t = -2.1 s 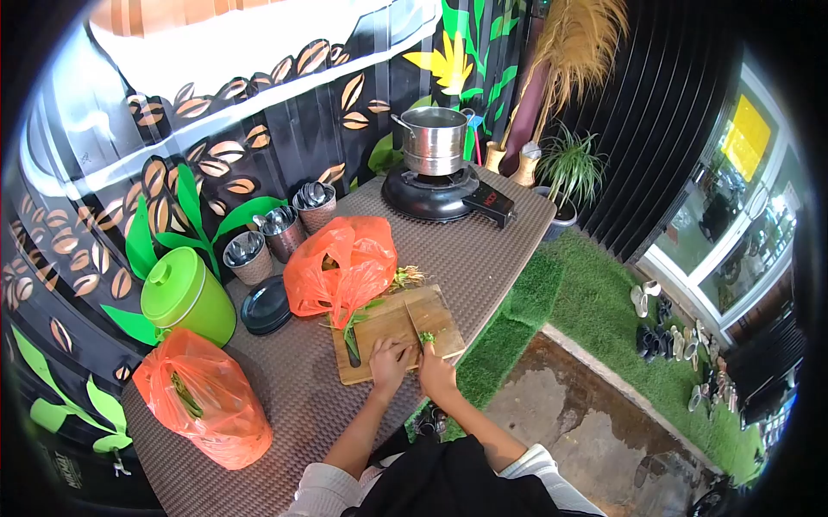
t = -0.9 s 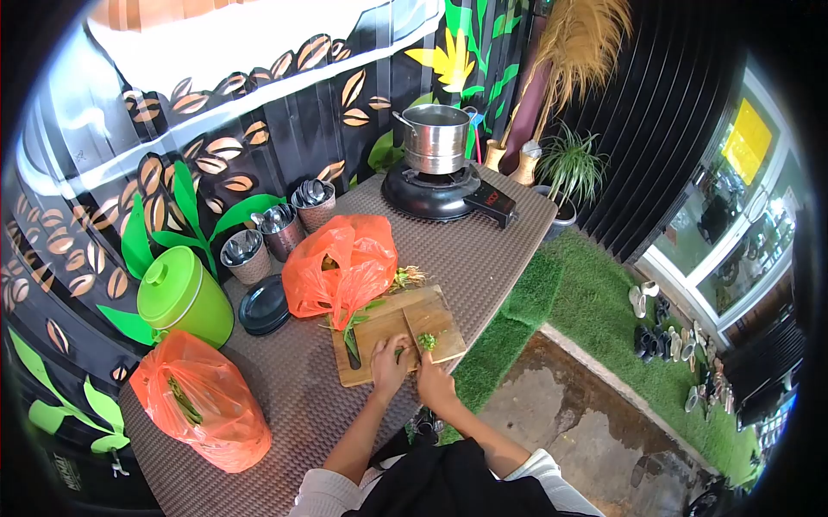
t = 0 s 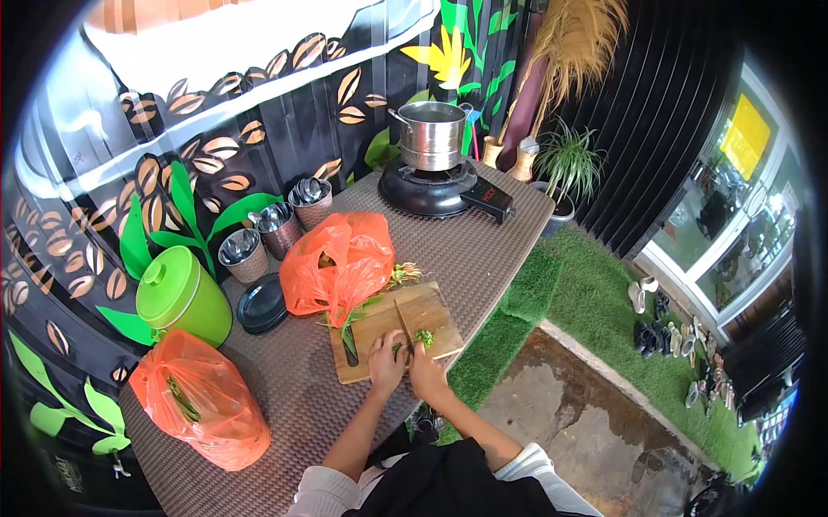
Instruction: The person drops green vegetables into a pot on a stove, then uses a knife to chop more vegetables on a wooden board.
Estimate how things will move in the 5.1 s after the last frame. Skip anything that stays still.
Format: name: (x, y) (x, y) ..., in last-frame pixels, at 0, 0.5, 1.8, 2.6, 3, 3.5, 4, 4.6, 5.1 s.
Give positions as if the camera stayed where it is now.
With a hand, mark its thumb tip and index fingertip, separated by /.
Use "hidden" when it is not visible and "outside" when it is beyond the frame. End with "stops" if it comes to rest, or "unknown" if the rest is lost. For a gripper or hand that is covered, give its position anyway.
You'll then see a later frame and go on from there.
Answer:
left hand: (402, 345)/(398, 331) (403, 344)/(396, 332) (412, 342)/(407, 332) (413, 347)/(409, 343) (410, 346)/(405, 342) (407, 343)/(399, 339) (406, 346)/(403, 343) (405, 347)/(402, 343) (412, 344)/(411, 343)

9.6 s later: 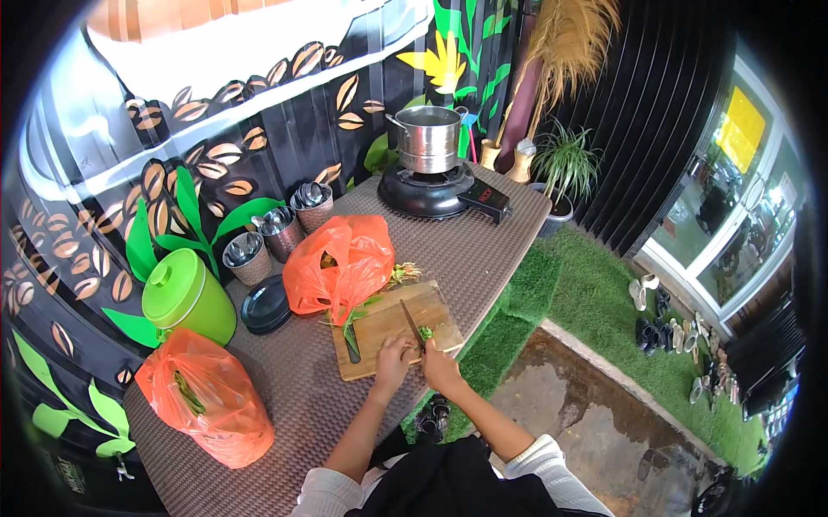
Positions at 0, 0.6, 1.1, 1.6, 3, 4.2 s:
left hand: (410, 346)/(409, 340) (410, 341)/(408, 335) (413, 343)/(411, 335) (411, 343)/(407, 335) (405, 344)/(401, 338) (375, 332)/(368, 337)

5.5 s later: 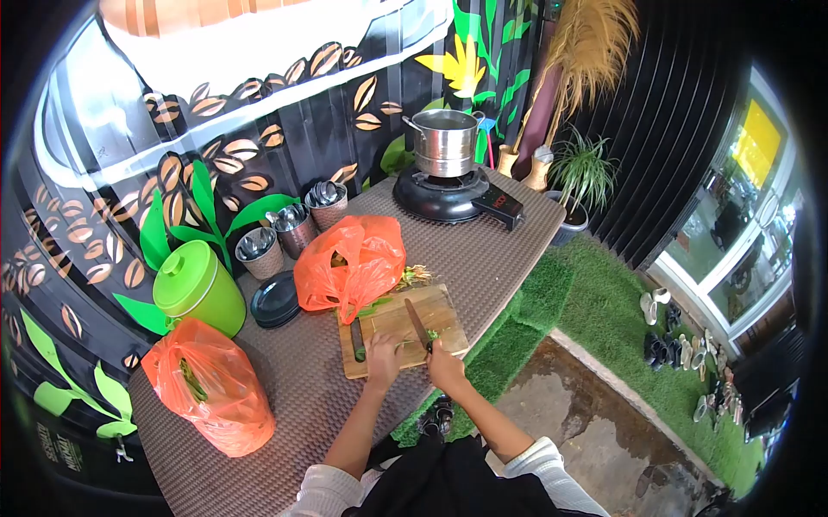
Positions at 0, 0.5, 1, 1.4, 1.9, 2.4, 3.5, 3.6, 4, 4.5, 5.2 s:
leafy green vegetable stalks: (399, 343) (365, 338) (376, 341) stops
left hand: (402, 345)/(401, 338) (396, 329)/(394, 327) (412, 345)/(410, 341) stops

